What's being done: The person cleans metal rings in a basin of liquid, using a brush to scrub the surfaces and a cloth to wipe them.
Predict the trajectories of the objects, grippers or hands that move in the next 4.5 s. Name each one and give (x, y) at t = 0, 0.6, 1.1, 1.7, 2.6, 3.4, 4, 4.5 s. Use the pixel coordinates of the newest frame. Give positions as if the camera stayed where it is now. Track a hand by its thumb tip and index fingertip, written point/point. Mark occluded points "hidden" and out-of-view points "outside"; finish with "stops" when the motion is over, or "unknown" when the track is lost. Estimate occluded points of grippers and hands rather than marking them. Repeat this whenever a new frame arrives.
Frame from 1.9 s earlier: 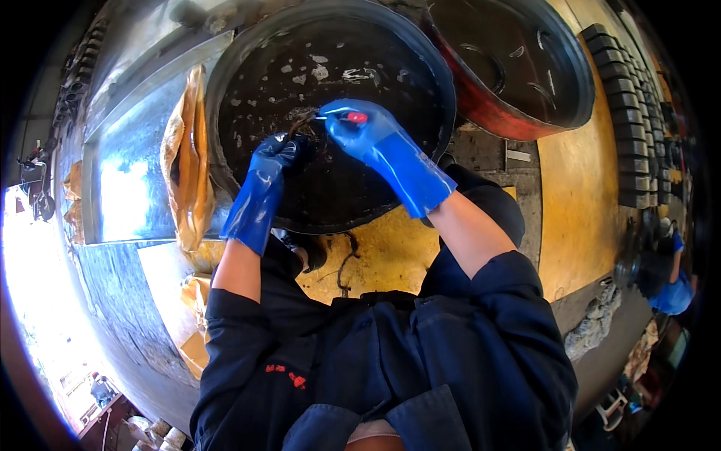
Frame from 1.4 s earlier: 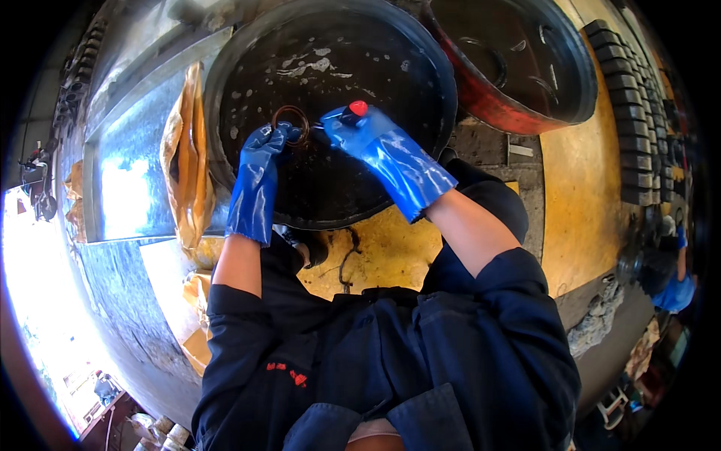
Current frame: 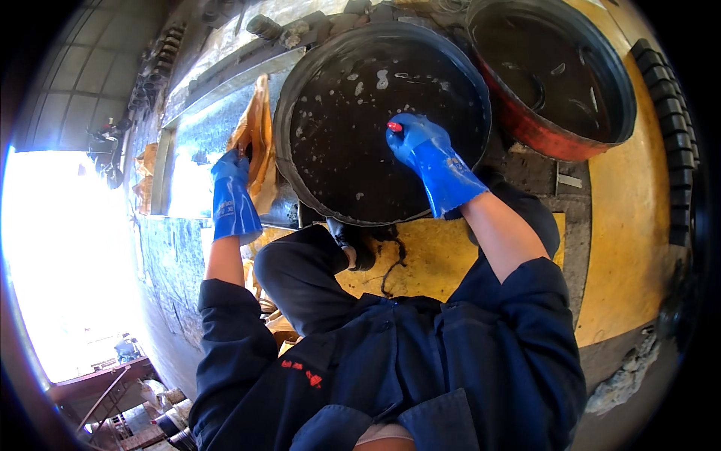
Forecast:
red-tipped scrub brush: (394, 129) (408, 117) (401, 113) (407, 147) (385, 154) (401, 161) (370, 167) (403, 141)
left hand: (246, 159)/(235, 154) (391, 162)/(377, 146) (388, 186)/(388, 177) (368, 196)/(370, 184) (353, 164)/(353, 160) (346, 155)/(350, 154) (348, 158)/(353, 156) (356, 154)/(360, 152)
right hand: (391, 133)/(394, 129) (404, 123)/(408, 125) (398, 121)/(404, 128) (407, 168)/(413, 162) (370, 160)/(372, 152) (387, 166)/(395, 172) (364, 171)/(374, 167) (387, 139)/(388, 147)

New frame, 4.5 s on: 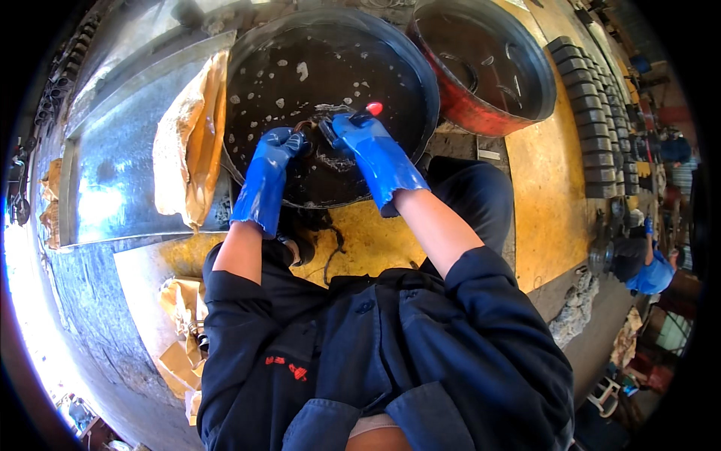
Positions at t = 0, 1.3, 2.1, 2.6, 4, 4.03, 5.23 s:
red-tipped scrub brush: (353, 121) (357, 157) (343, 170) (346, 162) (352, 149) (359, 146) (325, 136)
left hand: (301, 137)/(303, 136) (179, 123)/(162, 119) (271, 162)/(265, 151) (304, 178)/(304, 160) (293, 145)/(293, 141) (292, 144)/(293, 140) (280, 135)/(286, 133)
right hand: (338, 119)/(335, 128) (358, 156)/(361, 150) (350, 171)/(356, 161) (356, 162)/(361, 156) (354, 159)/(358, 153) (356, 156)/(359, 151) (313, 145)/(313, 144)

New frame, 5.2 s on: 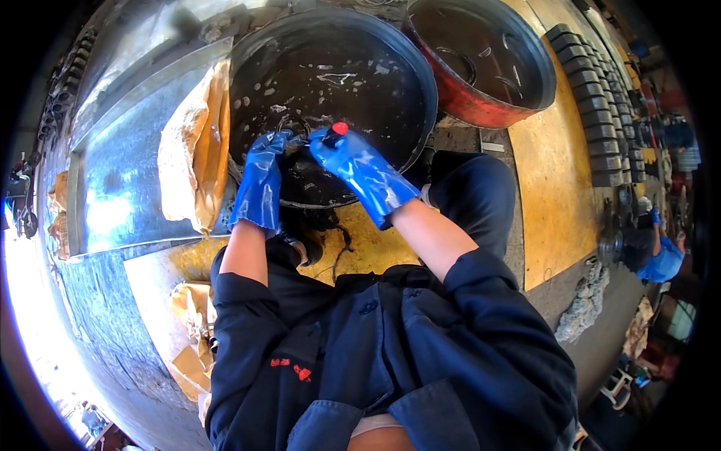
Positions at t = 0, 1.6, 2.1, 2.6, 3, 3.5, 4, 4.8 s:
red-tipped scrub brush: (327, 135) (362, 144) (360, 154) (356, 155) (356, 158) (352, 162) (349, 156) (356, 152)
dark metal ring: (293, 134) (309, 122) (215, 119) (192, 155) hidden hidden hidden hidden
left hand: (283, 137)/(288, 135) (306, 145)/(310, 134) (219, 128)/(218, 128) (185, 134)/(169, 125) (325, 139)/(307, 113) (352, 154)/(350, 146) (342, 160)/(339, 151) (310, 168)/(308, 163)
right hand: (315, 145)/(316, 144) (353, 148)/(355, 139) (358, 156)/(361, 149) (360, 157)/(362, 152) (360, 160)/(365, 155) (362, 169)/(365, 156) (362, 160)/(363, 151) (360, 160)/(364, 158)

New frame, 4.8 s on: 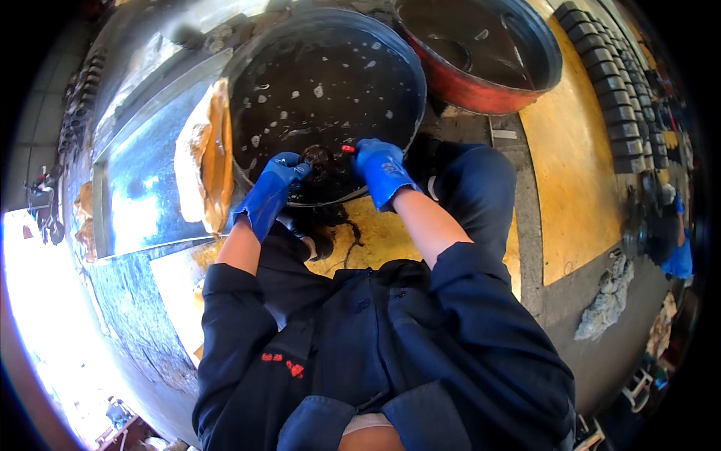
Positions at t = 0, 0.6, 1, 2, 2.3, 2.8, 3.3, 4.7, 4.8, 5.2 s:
red-tipped scrub brush: (350, 149) (316, 144) (348, 139) (330, 137) (356, 160) (351, 157) (354, 154) (344, 167) (341, 165) (345, 161)
copper-colored metal ring: (317, 161) (302, 153) (297, 138) (297, 140) (308, 134) (248, 117) (198, 157) hidden hidden hidden
left hand: (306, 168)/(306, 164) (300, 160)/(302, 158) (290, 144)/(290, 142) (291, 144)/(290, 143) (298, 153)/(299, 143) (257, 136)/(252, 128) (197, 161)/(195, 158) (292, 152)/(296, 147) (297, 162)/(296, 154) (319, 180)/(318, 169)
right hand: (354, 157)/(359, 154) (307, 148)/(303, 137) (338, 144)/(340, 150) (323, 143)/(322, 130) (350, 154)/(346, 142) (351, 157)/(351, 148) (351, 155)/(352, 149) (356, 163)/(357, 156) stops

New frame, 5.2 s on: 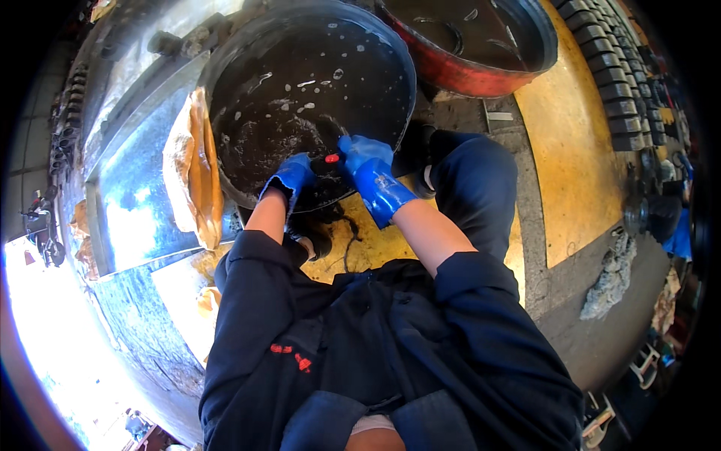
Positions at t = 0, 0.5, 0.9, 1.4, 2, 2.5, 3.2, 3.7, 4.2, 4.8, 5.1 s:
red-tipped scrub brush: (336, 158) (330, 151) (337, 141) (322, 125) (317, 160) (341, 129) (290, 146) (342, 127) (297, 119) (317, 135) (305, 148)
black metal ring: hidden hidden (288, 159) (279, 148) (292, 153) (282, 142) (275, 149) (283, 134) (276, 136) stops
left hand: (311, 179)/(309, 166) (298, 183)/(299, 167) (283, 167)/(287, 155) (275, 142)/(279, 131) (276, 140)/(290, 149) (269, 144)/(276, 140) (272, 144)/(276, 139) (271, 137)/(275, 133) (266, 139)/(276, 135) stops
right hand: (343, 156)/(346, 150) (342, 155)/(346, 149) (339, 154)/(344, 148) (310, 134)/(311, 131) (322, 159)/(318, 141) (326, 136)/(326, 132) (283, 147)/(272, 137) (330, 131)/(332, 136) (285, 127)/(281, 125) (305, 146)/(301, 141) (299, 152)/(294, 140)

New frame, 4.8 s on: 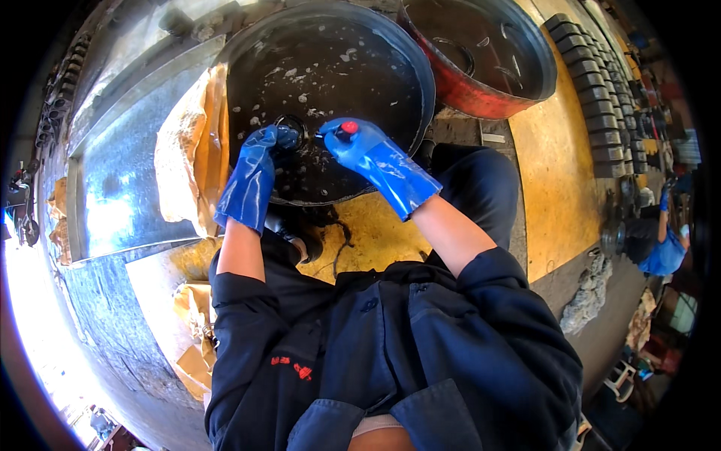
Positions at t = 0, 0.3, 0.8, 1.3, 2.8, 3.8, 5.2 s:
red-tipped scrub brush: (339, 132) (324, 143) (330, 114) (340, 104) (323, 162) (351, 153) (351, 157)
black metal ring: (288, 132) (291, 134) (290, 138) (291, 134) (293, 126) (191, 143) hidden
left hand: (272, 127)/(283, 129) (277, 129)/(284, 129) (277, 135)/(284, 134) (283, 129)/(288, 128) (289, 126)/(290, 122) (190, 137)/(196, 140) (322, 134)/(304, 113)
right hand: (327, 141)/(321, 136) (318, 146)/(313, 134) (321, 120)/(316, 117) (327, 111)/(327, 117) (320, 159)/(314, 143) (354, 153)/(354, 144) (356, 159)/(358, 150)

